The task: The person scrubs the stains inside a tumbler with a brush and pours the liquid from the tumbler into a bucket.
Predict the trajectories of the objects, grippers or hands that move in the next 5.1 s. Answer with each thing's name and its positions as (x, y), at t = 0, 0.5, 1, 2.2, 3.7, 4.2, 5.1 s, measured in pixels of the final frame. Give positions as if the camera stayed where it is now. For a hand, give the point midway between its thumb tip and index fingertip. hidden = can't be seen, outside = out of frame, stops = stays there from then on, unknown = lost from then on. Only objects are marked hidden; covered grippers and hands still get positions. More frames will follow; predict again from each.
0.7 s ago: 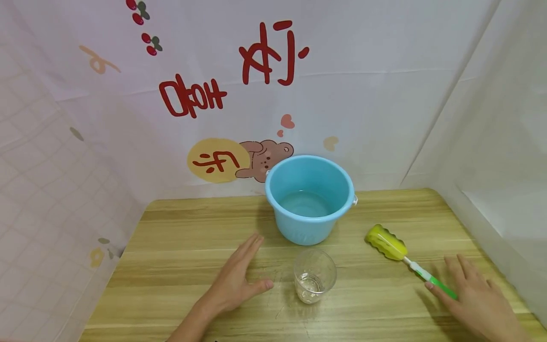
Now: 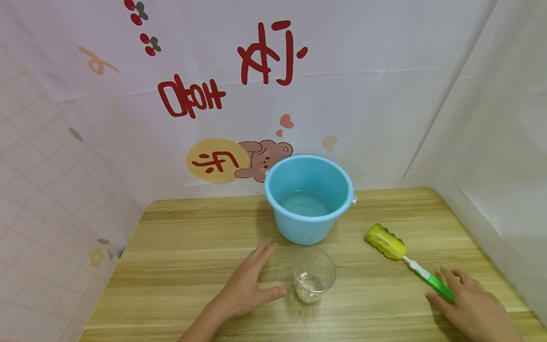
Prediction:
yellow sponge brush with green and white handle: (421, 272) (422, 272) (422, 272) (424, 265) (424, 263) (431, 255) (445, 243)
left hand: (281, 268) (293, 272) (300, 274) (317, 277) stops
right hand: (437, 286) (439, 293) (442, 297) (442, 280) (445, 279) (454, 275) (469, 265)

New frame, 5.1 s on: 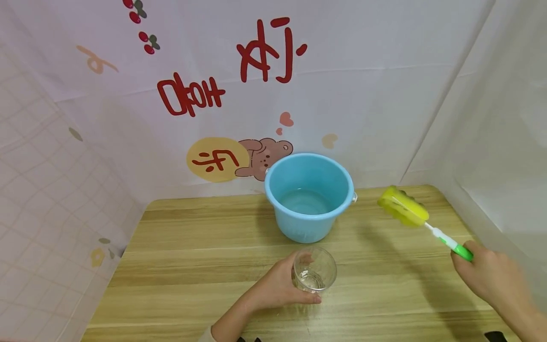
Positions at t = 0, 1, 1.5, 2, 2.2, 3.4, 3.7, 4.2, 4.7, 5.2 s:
yellow sponge brush with green and white handle: (446, 240) (438, 233) (426, 235) (416, 236) (411, 238) (390, 242) (385, 241) (377, 235) (367, 234) (352, 237)
right hand: (470, 263) (463, 251) (454, 250) (446, 249) (441, 250) (419, 239) (415, 238) (409, 230) (400, 223) (380, 220)

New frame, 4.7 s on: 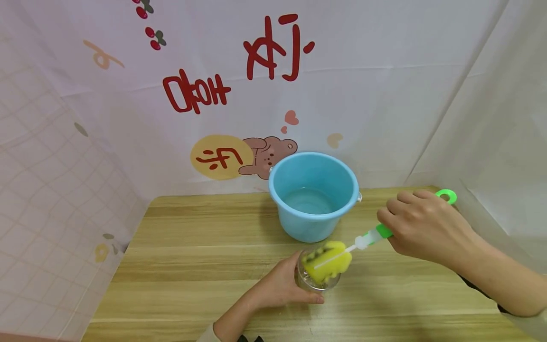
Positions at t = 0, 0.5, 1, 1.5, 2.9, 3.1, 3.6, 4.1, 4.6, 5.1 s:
yellow sponge brush with green and white handle: (373, 236) (358, 238) (347, 240) (340, 247) (334, 251) (336, 253) (334, 257) (326, 254) (329, 248) (336, 253)
right hand: (408, 225) (387, 222) (370, 224) (358, 231) (351, 235) (355, 236) (355, 242) (341, 238) (346, 229) (358, 235)

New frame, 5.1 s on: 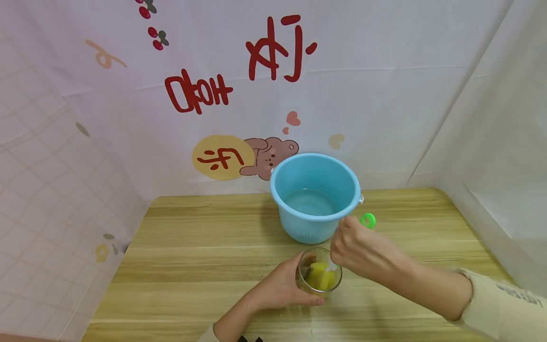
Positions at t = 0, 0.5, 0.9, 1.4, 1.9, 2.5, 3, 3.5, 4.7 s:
yellow sponge brush with green and white handle: (338, 255) (335, 259) (330, 255) (334, 248) (344, 250) (345, 253) (338, 248) (339, 240) (351, 250)
right hand: (360, 236) (358, 241) (348, 237) (353, 230) (366, 233) (368, 235) (357, 229) (359, 220) (377, 235)

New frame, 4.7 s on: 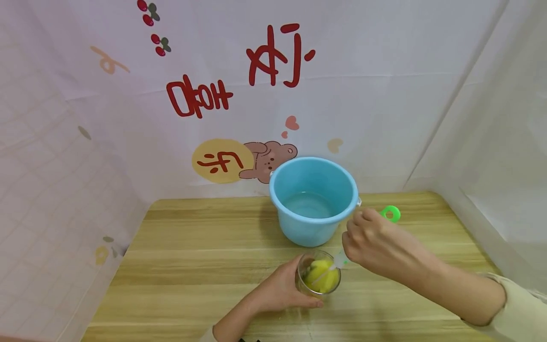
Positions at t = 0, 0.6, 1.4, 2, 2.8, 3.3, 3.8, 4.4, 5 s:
yellow sponge brush with green and white handle: (349, 251) (340, 253) (332, 238) (344, 240) (349, 249) (339, 246) (338, 236) (354, 236) (364, 240)
right hand: (374, 236) (363, 232) (350, 219) (365, 224) (374, 228) (355, 225) (358, 214) (380, 215) (394, 219)

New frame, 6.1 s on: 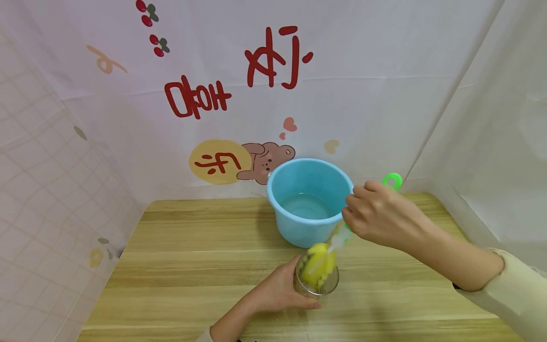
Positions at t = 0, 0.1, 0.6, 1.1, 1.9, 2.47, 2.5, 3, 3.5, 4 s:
yellow sponge brush with green and white handle: (346, 233) (347, 230) (356, 229) (367, 238) (353, 237) (357, 226) (358, 226) (380, 232) (394, 243) (403, 252)
right hand: (371, 210) (373, 208) (385, 207) (398, 215) (377, 212) (389, 208) (390, 208) (415, 219) (432, 238) (439, 252)

